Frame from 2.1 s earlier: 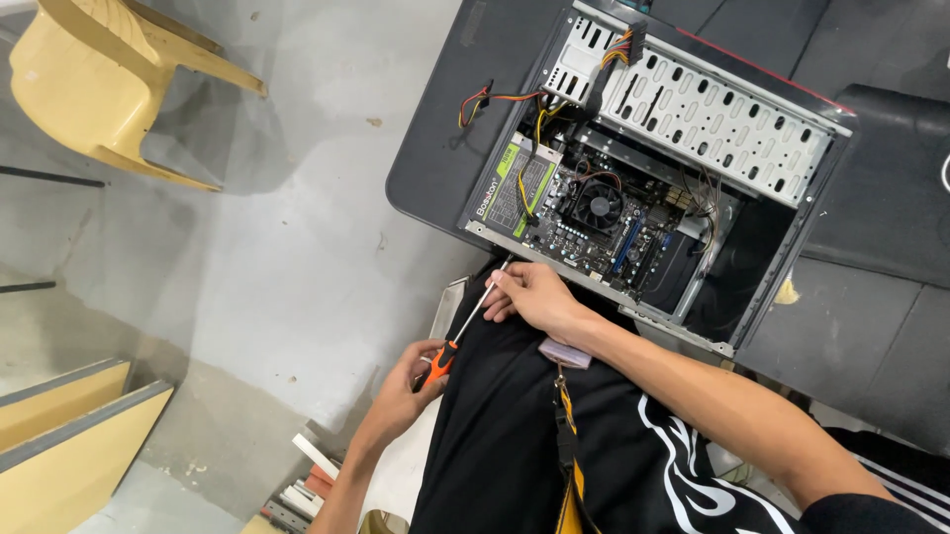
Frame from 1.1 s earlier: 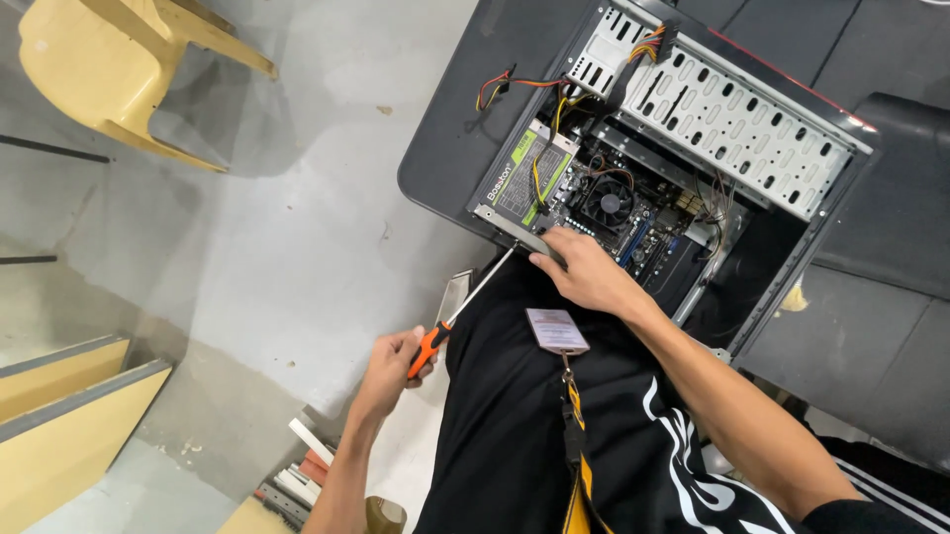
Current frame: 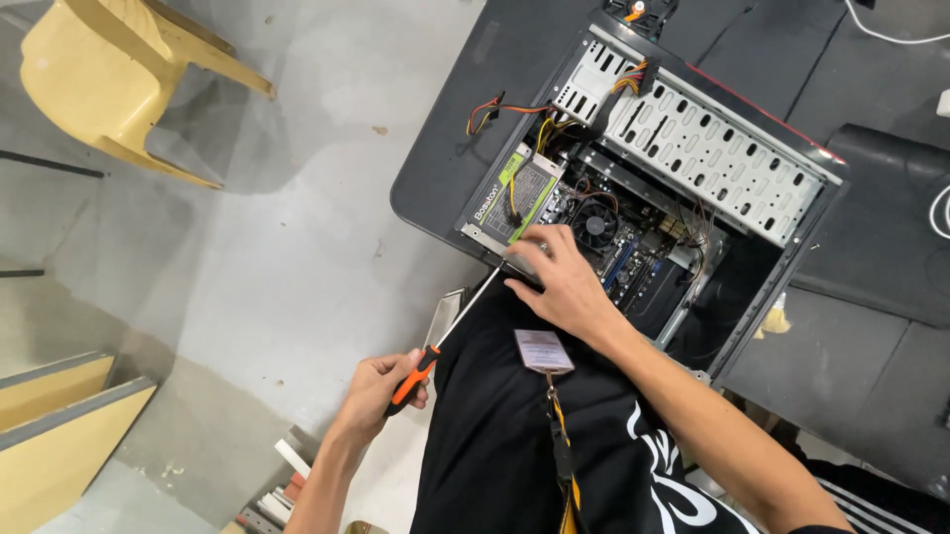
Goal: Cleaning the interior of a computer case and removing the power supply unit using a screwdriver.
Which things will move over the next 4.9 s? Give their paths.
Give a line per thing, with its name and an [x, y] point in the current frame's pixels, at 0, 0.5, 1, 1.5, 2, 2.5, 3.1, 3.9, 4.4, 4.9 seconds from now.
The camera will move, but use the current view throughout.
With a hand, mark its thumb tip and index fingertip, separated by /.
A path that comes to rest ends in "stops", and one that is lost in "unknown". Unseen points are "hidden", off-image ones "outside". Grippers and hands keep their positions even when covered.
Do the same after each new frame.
left hand: [421, 352]/[426, 373] [442, 361]/[439, 367] [437, 349]/[445, 378] [452, 359]/[433, 350] [449, 344]/[451, 363] [439, 346]/[441, 356] [446, 382]/[426, 360] [443, 380]/[423, 372] [420, 364]/[432, 399] [443, 378]/[432, 380]
right hand: [511, 279]/[513, 250] [510, 258]/[505, 276] [512, 273]/[508, 242] [513, 273]/[506, 246] [512, 270]/[503, 248] [509, 269]/[503, 250] [485, 276]/[498, 273] [505, 265]/[505, 242] [506, 273]/[549, 158] [504, 275]/[538, 166]

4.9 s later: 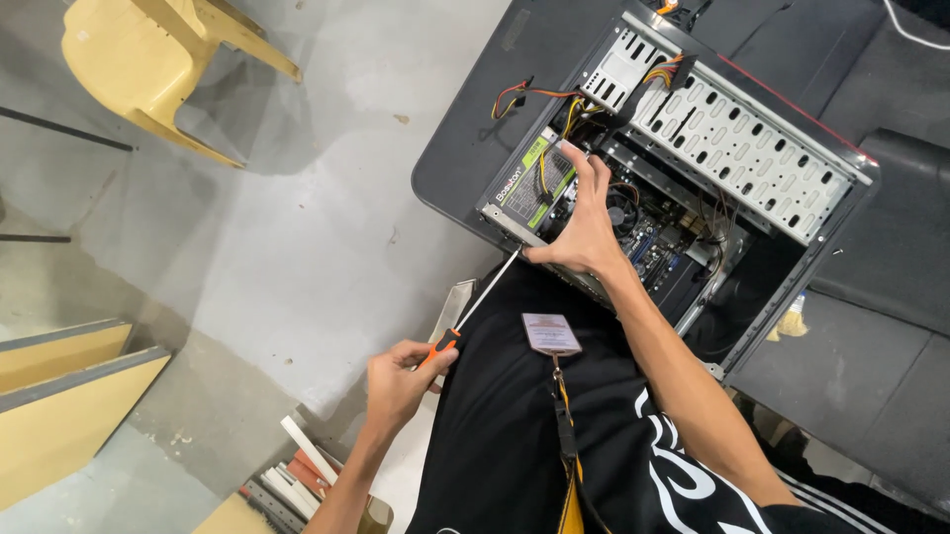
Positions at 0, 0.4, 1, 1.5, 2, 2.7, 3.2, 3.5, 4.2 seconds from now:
orange and black screwdriver: [460, 322] [462, 322] [459, 321] [462, 319] [473, 309] [470, 304] stops
left hand: [456, 352]/[445, 354] [462, 358]/[440, 341] [455, 350]/[442, 348] [468, 340]/[456, 338] [502, 295]/[484, 306] [508, 264]/[505, 261] [516, 257]/[514, 244] [516, 252]/[515, 243] [518, 249]/[512, 243]
right hand: [523, 253]/[564, 146] [526, 255]/[564, 156] [531, 253]/[561, 166] stops

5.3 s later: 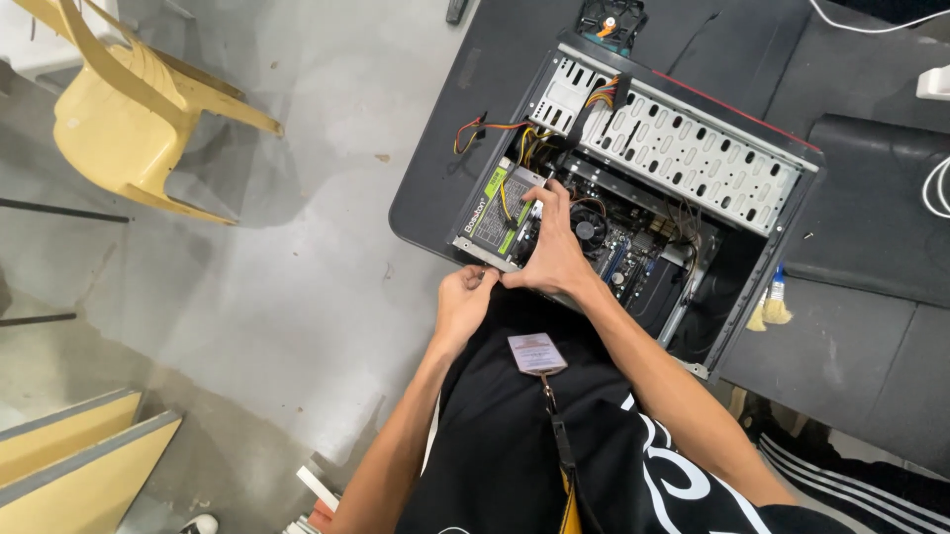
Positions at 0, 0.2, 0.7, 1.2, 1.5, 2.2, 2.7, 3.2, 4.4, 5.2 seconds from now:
orange and black screwdriver: hidden hidden hidden [539, 193] [516, 110] [462, 175] [462, 172] [448, 187] [410, 316] [434, 325]
small metal screw: hidden hidden hidden [578, 150] [600, 125] [633, 86] [648, 69] hidden hidden hidden
left hand: [494, 274]/[494, 276] [493, 272]/[497, 278] [464, 276]/[477, 286] [562, 151]/[562, 185] [583, 66]/[565, 102] [511, 153]/[487, 175] [512, 148]/[492, 175] [497, 133]/[477, 153] [430, 290]/[432, 298] [451, 291]/[451, 282]
right hand: [495, 282]/[526, 202] [498, 283]/[527, 203] [501, 286]/[530, 197] [594, 151]/[588, 135] [726, 71]/[724, 63] [767, 87]/[762, 88] [655, 68]/[651, 71] [726, 9]/[715, 12] [452, 210]/[450, 201] [452, 254]/[459, 219]

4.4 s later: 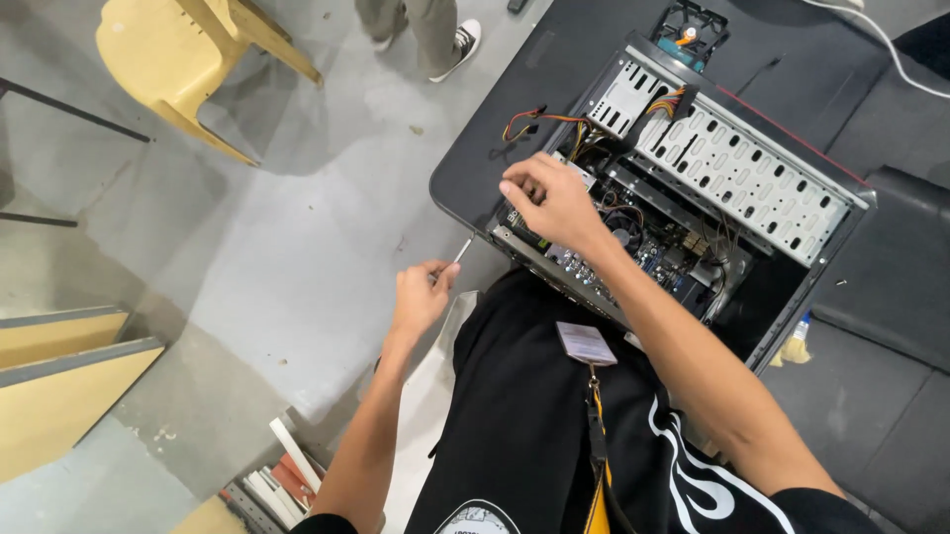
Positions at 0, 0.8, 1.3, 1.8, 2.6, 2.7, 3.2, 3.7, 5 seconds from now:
orange and black screwdriver: [432, 288] [451, 302] [447, 303] [448, 301] [443, 287] [444, 282] [435, 291] stops
left hand: [457, 265]/[456, 274] [474, 271]/[475, 262] [470, 269]/[471, 261] [474, 269]/[475, 261] [469, 256]/[477, 262] [468, 255]/[476, 264] [467, 261]/[464, 274] [437, 304]/[434, 285] [436, 318]/[434, 326]
right hand: [501, 189]/[500, 179] [491, 233]/[504, 199] [491, 233]/[502, 199] [492, 231]/[503, 199] [492, 231]/[503, 201] [493, 232]/[503, 203] [464, 265]/[457, 259] [469, 264]/[468, 264] [449, 268]/[446, 257]

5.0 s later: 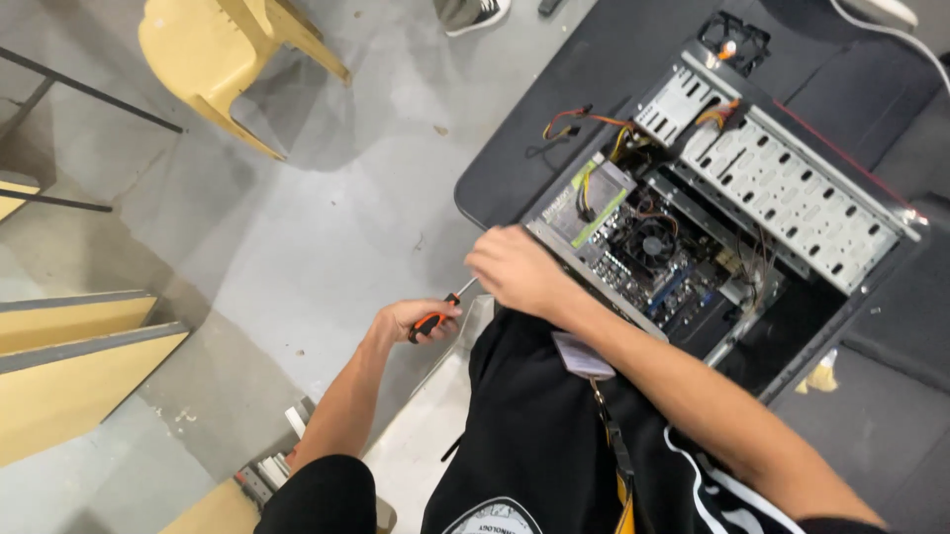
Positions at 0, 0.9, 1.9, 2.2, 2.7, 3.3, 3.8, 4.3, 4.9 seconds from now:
left hand: [459, 315]/[456, 323] [441, 309]/[448, 315] [457, 332]/[438, 303] [452, 318]/[440, 305] [473, 317]/[452, 303] [483, 308]/[454, 301] [479, 295]/[468, 282] [474, 277]/[468, 287] [466, 286]/[461, 295]
right hand: [478, 265]/[476, 254] [481, 277]/[482, 275] [484, 267]/[488, 265] [485, 269]/[483, 258] [479, 271]/[485, 270] [482, 270]/[481, 262] [480, 269]/[483, 267] [495, 255]/[501, 244] [495, 261]/[496, 252]

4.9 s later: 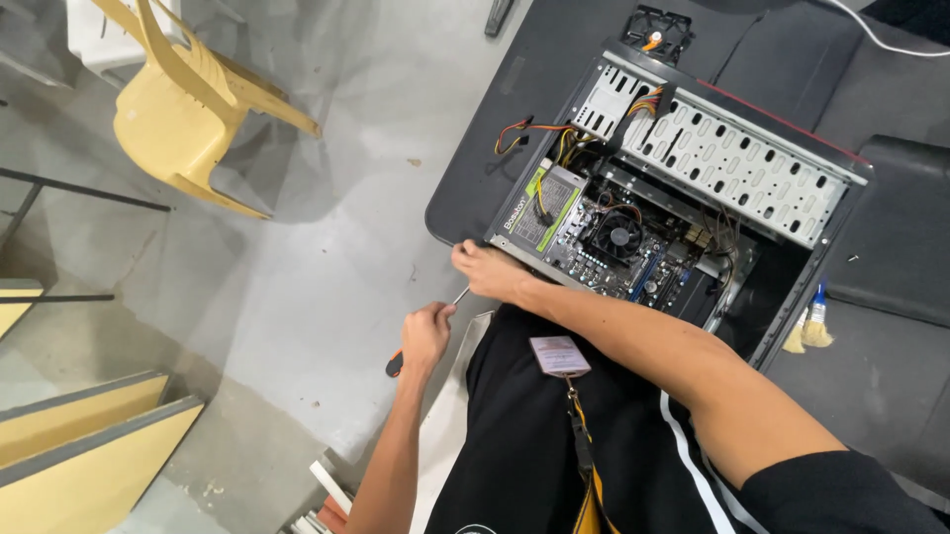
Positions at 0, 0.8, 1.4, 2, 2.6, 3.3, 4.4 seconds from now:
orange and black screwdriver: [441, 314] [515, 174] [498, 187] [511, 193] [485, 243] [482, 245] [485, 236]
power supply unit with green label: [542, 208] [542, 208] [542, 208] [542, 208] [551, 211] [554, 211] [594, 193]
left hand: [451, 308]/[449, 318] [556, 178]/[529, 176] [537, 196]/[515, 194] [545, 217]/[528, 178] [532, 268]/[508, 213] [508, 246]/[502, 226] [510, 246]/[502, 226]
right hand: [474, 279]/[474, 271] [862, 107]/[857, 110] [731, 81]/[729, 82] [790, 101]/[801, 85] [563, 201]/[575, 170] [524, 247]/[568, 150] [569, 243]/[599, 130]

